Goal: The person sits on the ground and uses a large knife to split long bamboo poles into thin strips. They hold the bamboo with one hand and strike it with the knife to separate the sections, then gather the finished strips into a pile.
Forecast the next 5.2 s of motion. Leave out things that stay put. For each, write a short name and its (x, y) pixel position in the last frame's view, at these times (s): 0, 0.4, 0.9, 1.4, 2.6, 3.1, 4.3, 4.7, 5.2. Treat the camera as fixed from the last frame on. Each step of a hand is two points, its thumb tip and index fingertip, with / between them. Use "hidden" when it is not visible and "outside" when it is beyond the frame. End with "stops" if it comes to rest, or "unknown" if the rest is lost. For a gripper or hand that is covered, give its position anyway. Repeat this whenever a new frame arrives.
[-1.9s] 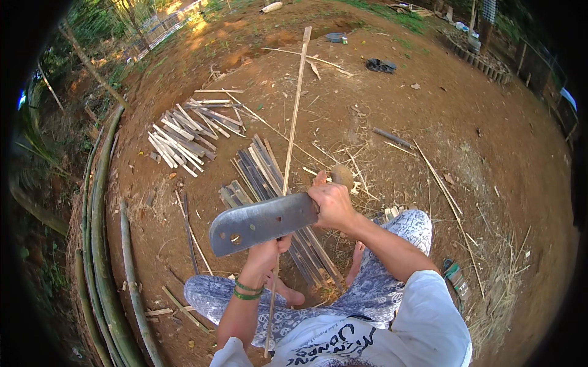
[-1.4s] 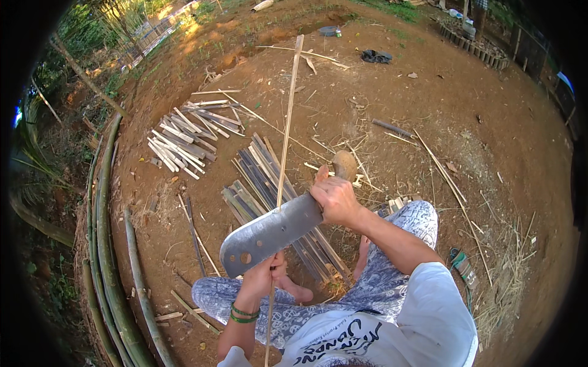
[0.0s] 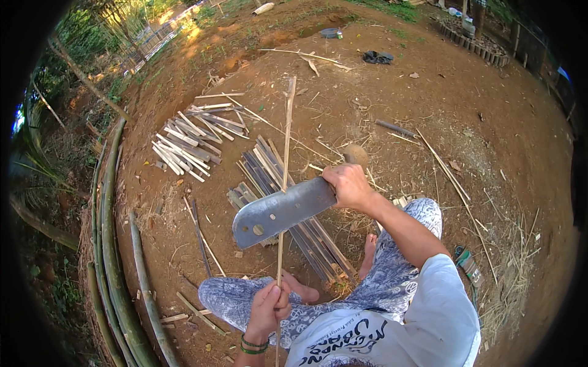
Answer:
large knife with wooden handle: (301, 201) (317, 160) (325, 148) (301, 166) (301, 195) (378, 100) (297, 193) (322, 138) (378, 89)
long thin bamboo strip: (282, 225) (277, 236) (290, 246) (284, 226) (292, 226) (273, 231) (288, 194) (296, 215) (292, 240)
left hand: (276, 284)/(285, 293) (269, 313)/(279, 320) (278, 314)/(287, 321) (278, 273)/(289, 275) (284, 286)/(293, 286) (271, 304)/(284, 304) (283, 247)/(292, 263) (285, 287)/(290, 303) (280, 317)/(284, 330)
right hand: (328, 193)/(330, 182) (346, 164)/(343, 151) (351, 152)/(356, 147) (335, 177)/(326, 163) (332, 189)/(328, 176) (382, 119)/(385, 120) (319, 180)/(320, 166) (353, 151)/(351, 134) (379, 109)/(383, 111)

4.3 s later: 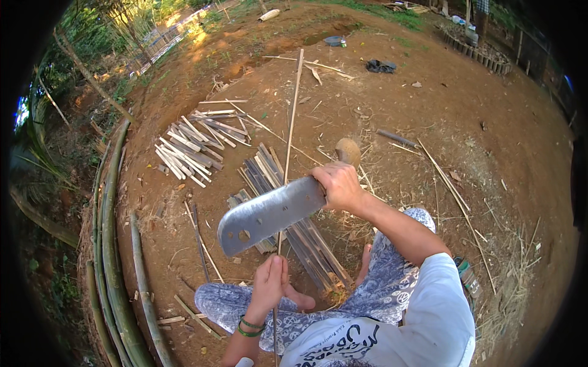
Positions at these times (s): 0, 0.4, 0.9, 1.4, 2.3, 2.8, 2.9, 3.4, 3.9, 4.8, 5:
large knife with wooden handle: (292, 203) (318, 149) (377, 99) (280, 210) (368, 110) (310, 147) (305, 159) (322, 132) (342, 107) (393, 101) (368, 97)
long thin bamboo strip: (283, 204) (291, 225) (287, 249) (283, 222) (278, 254) (285, 243) (288, 249) (273, 248) (306, 251) (283, 269) (293, 256)
left hand: (276, 256)/(285, 272) (278, 295)/(282, 310) (273, 323)/(277, 336) (277, 282)/(282, 299) (274, 320)/(276, 333) (279, 315)/(281, 329) (281, 314)/(283, 329) (270, 313)/(273, 327) (282, 331)/(284, 345) (277, 339)/(280, 350) (281, 319)/(284, 328)
right hand: (314, 191)/(315, 177) (349, 162)/(347, 145) (377, 119)/(381, 122) (313, 202)/(307, 189) (372, 127)/(375, 126) (338, 160)/(337, 147) (336, 170)/(333, 157) (347, 152)/(343, 142) (354, 133)/(358, 132) (391, 116)/(397, 121) (359, 120)/(361, 128)

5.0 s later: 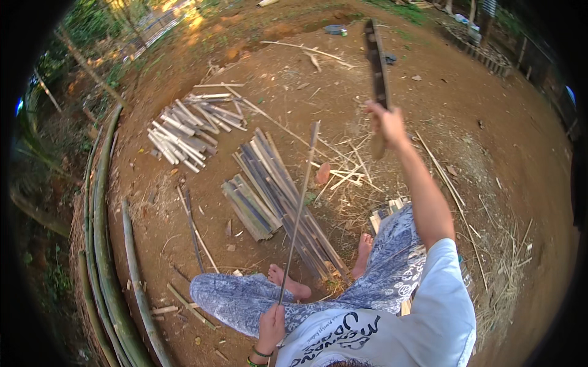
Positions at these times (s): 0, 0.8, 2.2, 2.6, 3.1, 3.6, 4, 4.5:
large knife with wooden handle: (379, 84) (347, 94) (309, 130) (290, 164) (327, 104) (280, 196) (299, 181) (309, 203)
long thin bamboo strip: (293, 243) (301, 245) (289, 225) (291, 232) (298, 247) (293, 231) (290, 241) (275, 264)
left hand: (281, 308)/(282, 317) (288, 269)/(289, 262) (288, 222)/(295, 236) (294, 225)/(299, 240) (297, 249)/(302, 263) (292, 226)/(299, 241) (292, 228)/(293, 246) (276, 259)/(276, 275)
right hand: (368, 106)/(369, 115) (329, 123)/(338, 137) (330, 151)/(331, 139) (322, 169)/(323, 152) (343, 137)/(340, 129) (313, 189)/(311, 174) (323, 171)/(324, 158) (330, 188)/(325, 179)

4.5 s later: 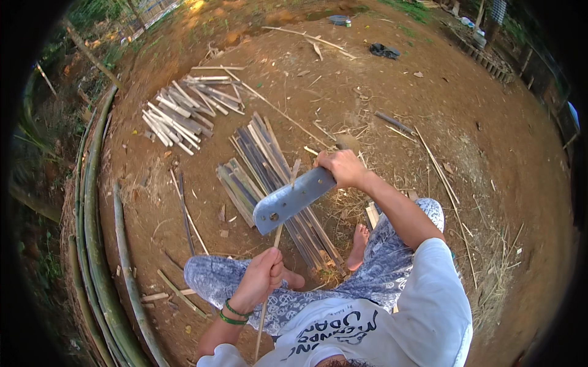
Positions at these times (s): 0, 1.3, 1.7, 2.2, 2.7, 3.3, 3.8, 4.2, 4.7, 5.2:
large knife with wooden handle: (307, 190) (301, 218) (301, 226) (307, 215) (323, 203) (332, 217) (328, 220) (328, 214) (326, 211) (325, 208)
long thin bamboo strip: (274, 252) (229, 214) (230, 220) (241, 178) (275, 182) (279, 178) (274, 184) (274, 185) (274, 166) (286, 160)
left hand: (274, 247)/(275, 264) (288, 218)/(287, 214) (250, 222)/(248, 220) (235, 164)/(247, 188) (283, 171)/(288, 190) (284, 167)/(288, 186) (278, 173)/(284, 192) (284, 175)/(286, 193) (277, 156)/(284, 176) (294, 152)/(296, 171)
right hand: (330, 176)/(325, 167) (310, 234)/(317, 234) (309, 235)/(313, 235) (313, 223)/(317, 221) (320, 214)/(326, 219) (333, 232)/(339, 236) (329, 232)/(334, 232) (329, 228)/(334, 231) (328, 224)/(331, 224) (325, 217)/(330, 219)

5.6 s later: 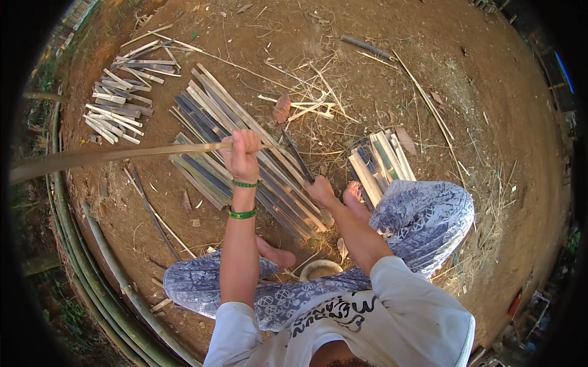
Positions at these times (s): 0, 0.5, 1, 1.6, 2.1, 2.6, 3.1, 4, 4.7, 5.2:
long thin bamboo strip: (221, 146) (216, 147) (216, 154) (213, 153) (210, 153) (212, 150) (210, 154) (209, 154) (207, 137) (210, 134)
left hand: (228, 131)/(242, 152) (224, 132)/(237, 153) (229, 137)/(241, 158) (218, 137)/(235, 159) (211, 138)/(231, 157) (213, 136)/(232, 157) (213, 138)/(232, 159) (215, 138)/(232, 159) (209, 122)/(225, 146) (215, 120)/(231, 146)
right hand: (305, 182)/(311, 185) (305, 184)/(312, 185) (306, 179)/(315, 179) (306, 179)/(315, 178) (306, 178)/(313, 180) (307, 175)/(313, 176) (306, 177)/(314, 178) (312, 178)/(322, 179) (305, 183)/(310, 183) (309, 178)/(318, 177)

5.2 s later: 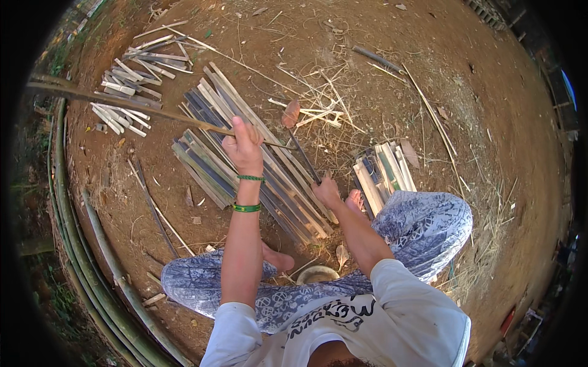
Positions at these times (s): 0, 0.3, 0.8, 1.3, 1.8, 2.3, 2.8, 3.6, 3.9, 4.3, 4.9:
long thin bamboo strip: (225, 131) (227, 129) (217, 116) (220, 115) (217, 114) (215, 117) (219, 114) (216, 115) (216, 117) (225, 112) (213, 122)
left hand: (231, 118)/(244, 145) (231, 115)/(245, 143) (226, 112)/(235, 114) (236, 114)/(240, 115) (232, 113)/(236, 115) (230, 113)/(234, 117) (230, 109)/(235, 114) (229, 111)/(233, 116) (235, 111)/(233, 119) (247, 108)/(244, 117) (237, 117)/(235, 123)
right hand: (314, 185)/(323, 184) (320, 190)/(327, 192) (316, 188)/(322, 192) (305, 183)/(310, 182) (309, 181)/(314, 184) (314, 184)/(321, 186) (308, 178)/(316, 182) (317, 184)/(323, 187) (310, 185)/(316, 187) (314, 187)/(318, 188) (311, 179)/(319, 179)

